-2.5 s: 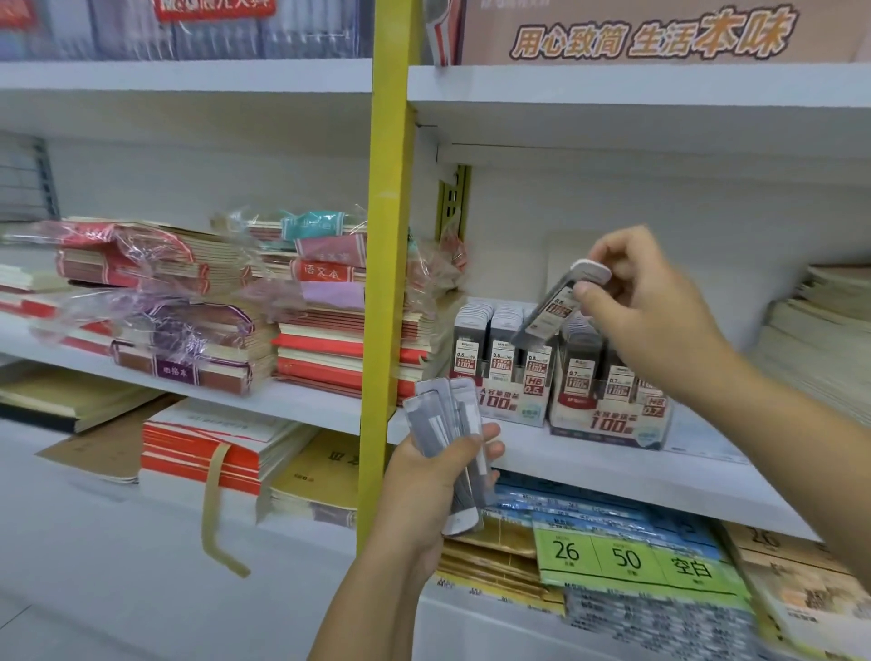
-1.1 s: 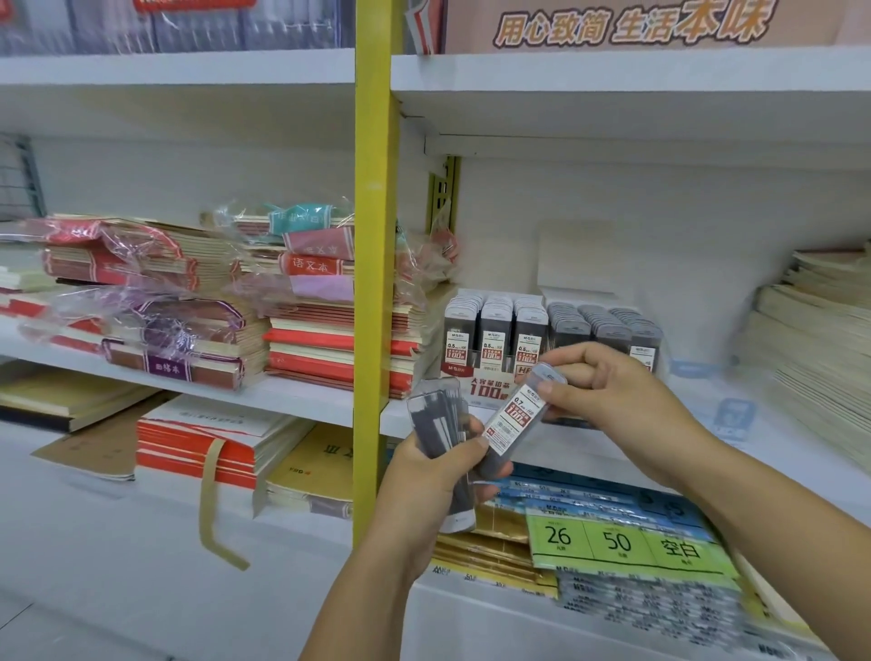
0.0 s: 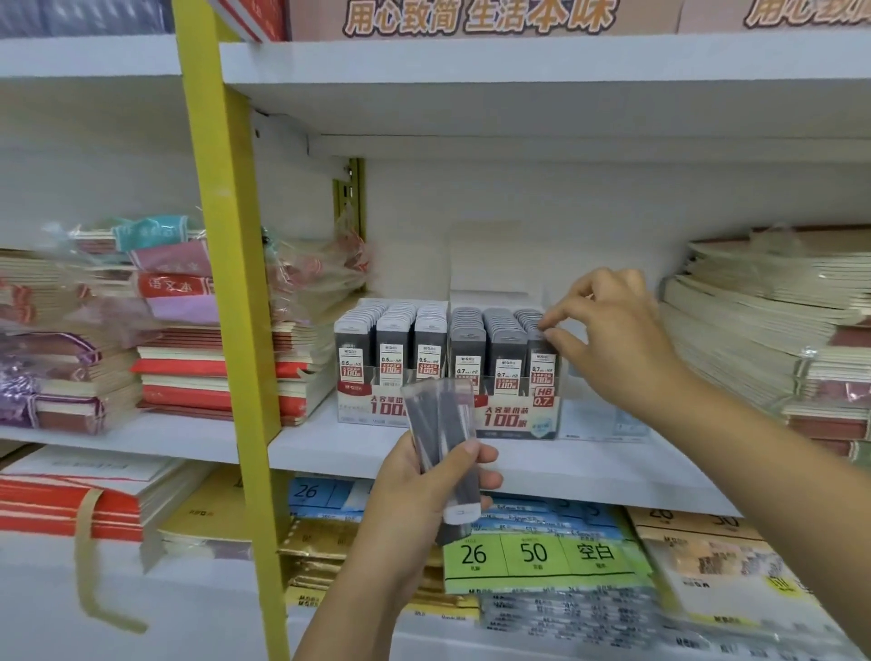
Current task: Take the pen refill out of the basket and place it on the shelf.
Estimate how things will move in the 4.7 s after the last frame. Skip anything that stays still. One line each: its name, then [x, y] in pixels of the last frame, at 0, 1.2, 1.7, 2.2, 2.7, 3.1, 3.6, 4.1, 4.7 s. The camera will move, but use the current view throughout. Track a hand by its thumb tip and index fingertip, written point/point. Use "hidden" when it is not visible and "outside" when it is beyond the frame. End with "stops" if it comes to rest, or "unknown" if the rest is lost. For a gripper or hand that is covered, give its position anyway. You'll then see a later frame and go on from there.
white-capped lead refill case: [452, 457] [502, 505] [386, 330] hidden hidden hidden hidden hidden hidden
white-capped lead refill case: hidden [420, 454] [325, 435] [353, 433] [431, 451] [451, 492] [433, 311] [426, 366] [423, 369]
grey-capped lead refill case: hidden hidden [296, 456] [309, 473] [322, 499] [368, 483] [342, 458] [358, 451] [427, 467]
left hand: [474, 437]/[483, 440] [447, 432]/[455, 452] [318, 424]/[330, 420] [341, 437]/[340, 418] [382, 474]/[371, 463] [413, 447]/[418, 435] [349, 428]/[358, 423] [372, 448]/[383, 431] [437, 471]/[440, 452]
right hand: [544, 327]/[543, 319] [503, 502]/[471, 405] [391, 305]/[386, 281] [371, 356]/[358, 328] [454, 460]/[452, 420] [446, 501]/[425, 413] [437, 299]/[441, 263] [425, 326]/[416, 310] [436, 444]/[423, 411]

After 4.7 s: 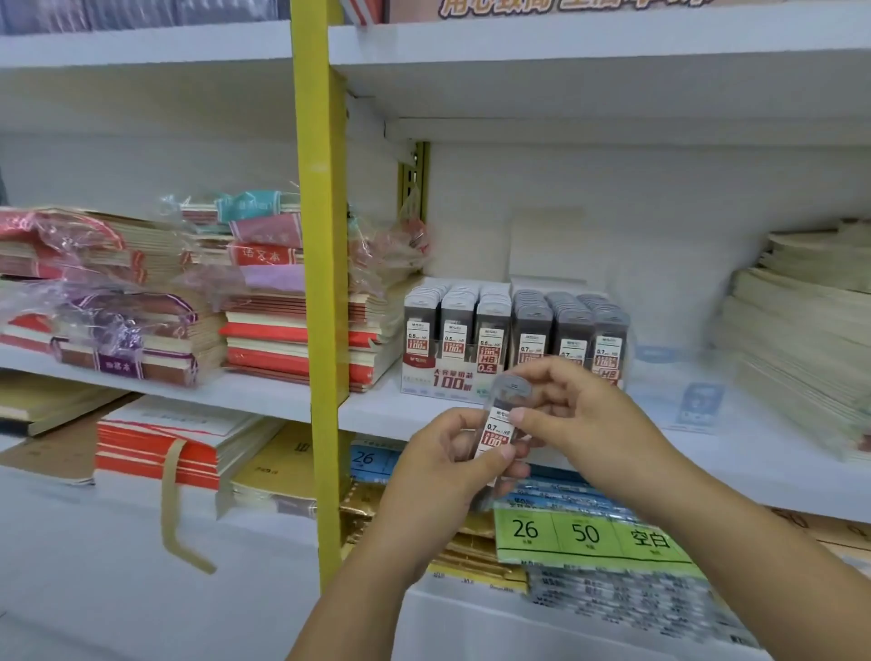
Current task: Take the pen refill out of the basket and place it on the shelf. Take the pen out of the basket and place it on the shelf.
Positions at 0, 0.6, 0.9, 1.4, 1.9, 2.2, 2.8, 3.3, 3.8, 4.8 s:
grey-capped lead refill case: [498, 436] [618, 349] [615, 368] stops
light blue pen: hidden hidden hidden hidden hidden hidden hidden outside outside [537, 638]
left hand: [508, 440]/[511, 423] [574, 431]/[557, 366] [543, 456]/[553, 424] outside outside outside outside outside outside outside
right hand: [509, 414]/[499, 381] [626, 317]/[621, 288] [664, 359]/[648, 328] outside outside outside outside outside outside [593, 619]/[582, 575]

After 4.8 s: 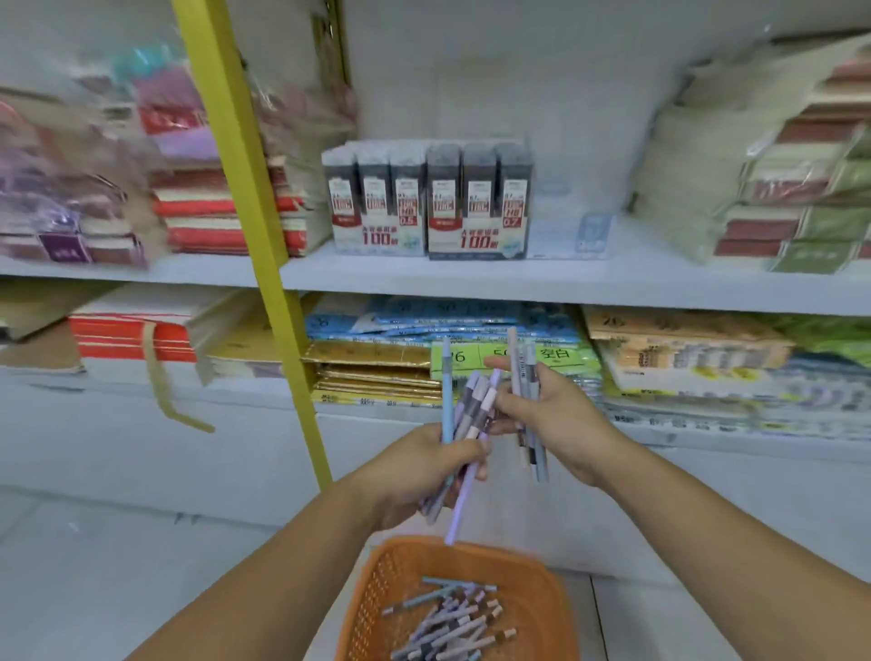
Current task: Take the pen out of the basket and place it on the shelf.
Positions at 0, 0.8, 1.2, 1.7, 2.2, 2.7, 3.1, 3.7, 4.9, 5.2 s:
grey pen: hidden [531, 308] [622, 99] [543, 133] [541, 142] [543, 138] [533, 161] hidden [546, 120] [546, 120]
pale blue-grey pen: hidden hidden [517, 171] [488, 103] [487, 111] [489, 103] [488, 117] [545, 113] [547, 136] [542, 138]
pale pink pen: hidden [517, 281] [510, 157] [481, 84] [481, 92] [483, 86] [483, 100] [514, 97] [479, 106] [480, 105]
light blue pen: [446, 409] [460, 306] [457, 189] [434, 116] [435, 122] [436, 115] [436, 129] [460, 131] [426, 133] [426, 131]
left hand: [487, 442]/[484, 458] [513, 325]/[513, 329] [496, 204]/[502, 210] [474, 133]/[476, 142] [473, 137]/[476, 150] [473, 130]/[475, 137] [475, 143]/[477, 151] [513, 153]/[527, 151] [469, 147]/[470, 150] [470, 148]/[470, 151]
right hand: [487, 391]/[481, 363] [501, 272]/[503, 284] [644, 56]/[658, 22] [541, 114]/[550, 84] [555, 119]/[550, 95] [554, 110]/[544, 86] [541, 133]/[535, 121] [555, 83]/[552, 68] [548, 117]/[552, 83] [538, 126]/[544, 93]

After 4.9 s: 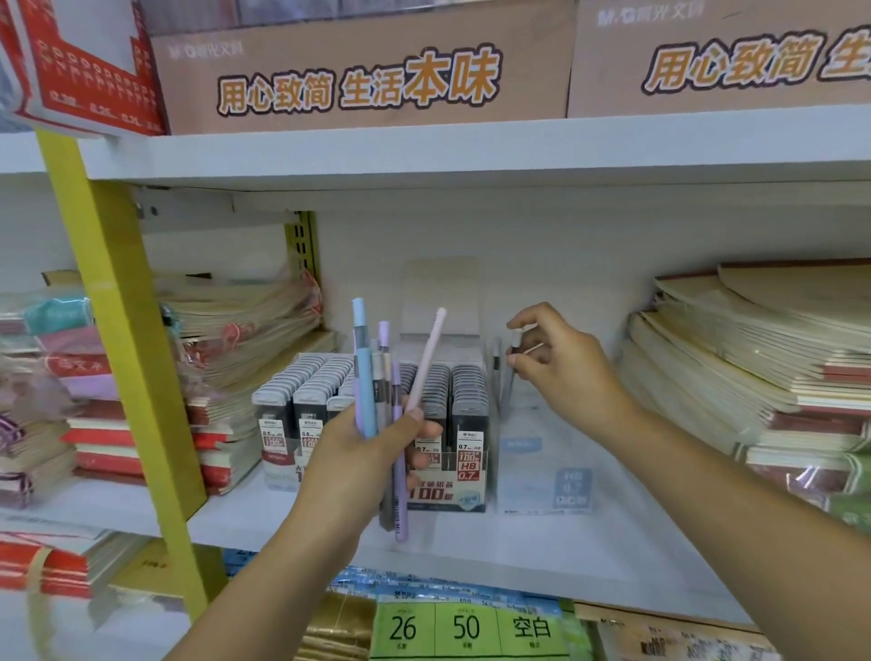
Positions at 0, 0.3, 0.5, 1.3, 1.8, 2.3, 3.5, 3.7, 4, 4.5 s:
pale pink pen: [425, 367] [427, 365] [429, 369] [501, 447] [551, 345] [514, 368] [513, 380] stops
purple pen: hidden hidden hidden [412, 452] [425, 450] [417, 444] [424, 449] [431, 447] [471, 455] [564, 341]
pale pink pen: hidden hidden hidden hidden hidden hidden hidden [423, 424] [464, 433] [451, 428]
purple pen: hidden hidden hidden hidden hidden hidden [414, 392] [419, 396] [463, 397] [451, 393]
light blue pen: [366, 391] [368, 388] [368, 394] [369, 393] [388, 370] [393, 381] [397, 385] [400, 392] [440, 395] [435, 389]
purple pen: hidden hidden hidden hidden hidden hidden hidden [390, 403] [430, 401] [423, 401]
left hand: [414, 409]/[418, 405] [416, 408]/[418, 405] [416, 413]/[418, 409] [438, 422]/[428, 404] [434, 391]/[434, 392] [433, 397]/[435, 404] [441, 406]/[446, 406] [453, 415]/[460, 409] [495, 425]/[503, 427] [477, 413]/[481, 417]
right hand: [509, 354]/[509, 329] [500, 360]/[501, 338] [503, 363]/[496, 347] [510, 438]/[514, 422] [537, 337]/[541, 282] [515, 355]/[508, 323] [519, 351]/[513, 349] [526, 351]/[516, 322] [473, 386]/[468, 398] [567, 311]/[574, 300]

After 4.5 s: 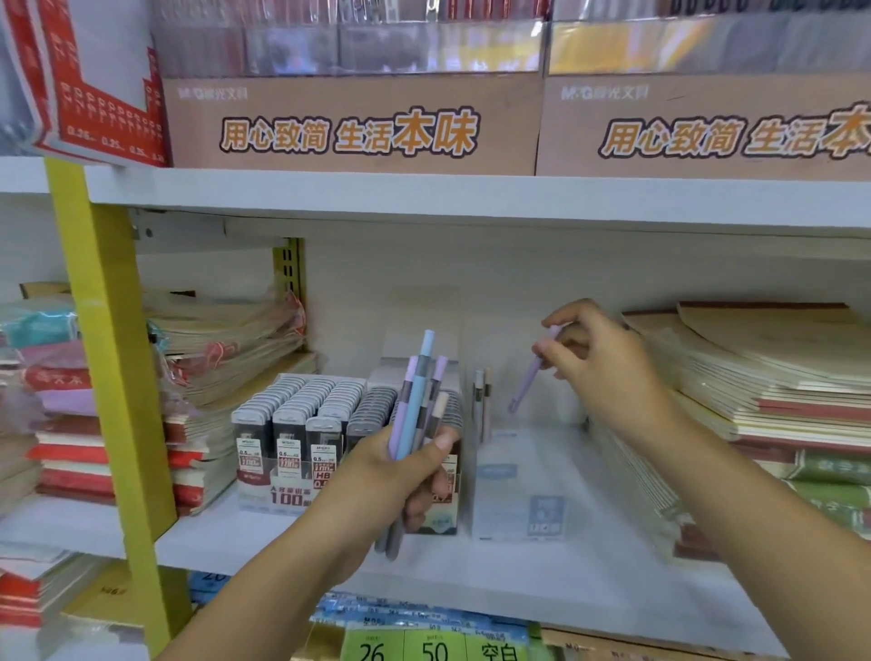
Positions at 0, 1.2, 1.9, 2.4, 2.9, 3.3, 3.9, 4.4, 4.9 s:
purple pen: [533, 369] [495, 407] [495, 407] [495, 407] [495, 407] [495, 407] hidden hidden hidden
pale pink pen: [426, 450] [430, 454] [522, 369] [490, 405] [485, 405] [487, 412] stops
purple pen: [427, 416] [429, 421] [451, 387] [423, 388] [430, 396] [509, 365] [501, 403] [500, 406] [499, 410]
greyish pink pen: hidden hidden hidden hidden hidden hidden [408, 441] [418, 463] [542, 362]
light blue pen: [412, 412] [407, 427] [400, 407] [374, 414] [376, 419] [402, 424] [393, 427] [402, 422] [402, 431]
purple pen: [400, 423] [399, 433] [390, 415] [363, 422] [365, 423] [390, 426] [381, 430] [389, 421] [393, 431]
left hand: [450, 435]/[455, 440] [445, 455]/[460, 450] [441, 429]/[450, 430] [410, 430]/[424, 439] [415, 442]/[428, 450] [435, 443]/[442, 439] [418, 439]/[427, 440] [430, 442]/[449, 430] [429, 440]/[448, 447]
right hand: [538, 341]/[544, 331] [504, 376]/[499, 356] [551, 321]/[549, 328] [479, 381]/[489, 377] [486, 363]/[484, 363] [533, 321]/[528, 320] [492, 379]/[507, 360] [452, 379]/[444, 377] [569, 325]/[569, 315]

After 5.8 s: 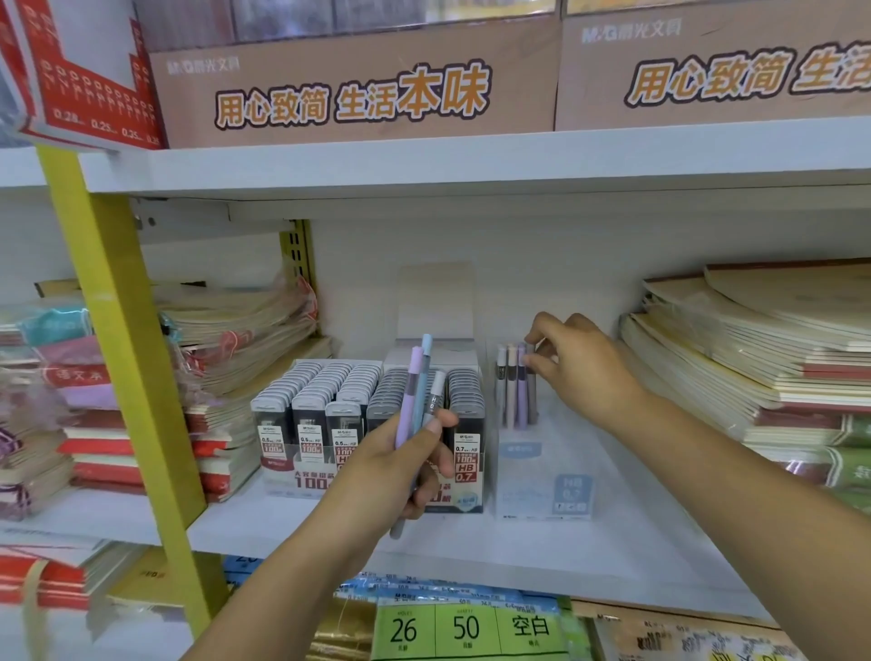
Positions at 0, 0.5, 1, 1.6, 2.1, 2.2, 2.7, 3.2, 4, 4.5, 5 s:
grey pen with white tip: [429, 420] [486, 434] [535, 368] [503, 390] stops
light blue pen: [419, 406] [459, 410] hidden hidden [485, 382] [541, 331] [547, 377] [549, 380] [542, 392] stops
purple pen: [407, 409] [433, 406] [408, 412] [404, 413] [448, 408] [456, 406] [455, 411] [454, 412] [558, 337] [523, 389] [520, 403]
left hand: [432, 415]/[458, 418] [474, 428]/[498, 446] [433, 420]/[461, 426] [430, 420]/[457, 423] [479, 419]/[495, 425] [470, 419]/[478, 430] [452, 420]/[469, 434] [446, 423]/[464, 434] [513, 438]/[488, 373] [497, 482]/[488, 426] [430, 519]/[431, 489]
right hand: [525, 352]/[530, 343] [471, 388]/[461, 392] [536, 339]/[533, 340] [496, 370]/[502, 355] [498, 342]/[494, 321] [568, 290]/[572, 274] [544, 358]/[541, 346] [541, 355]/[560, 338] [571, 299]/[573, 281] [515, 364]/[524, 343] [565, 410]/[556, 394]

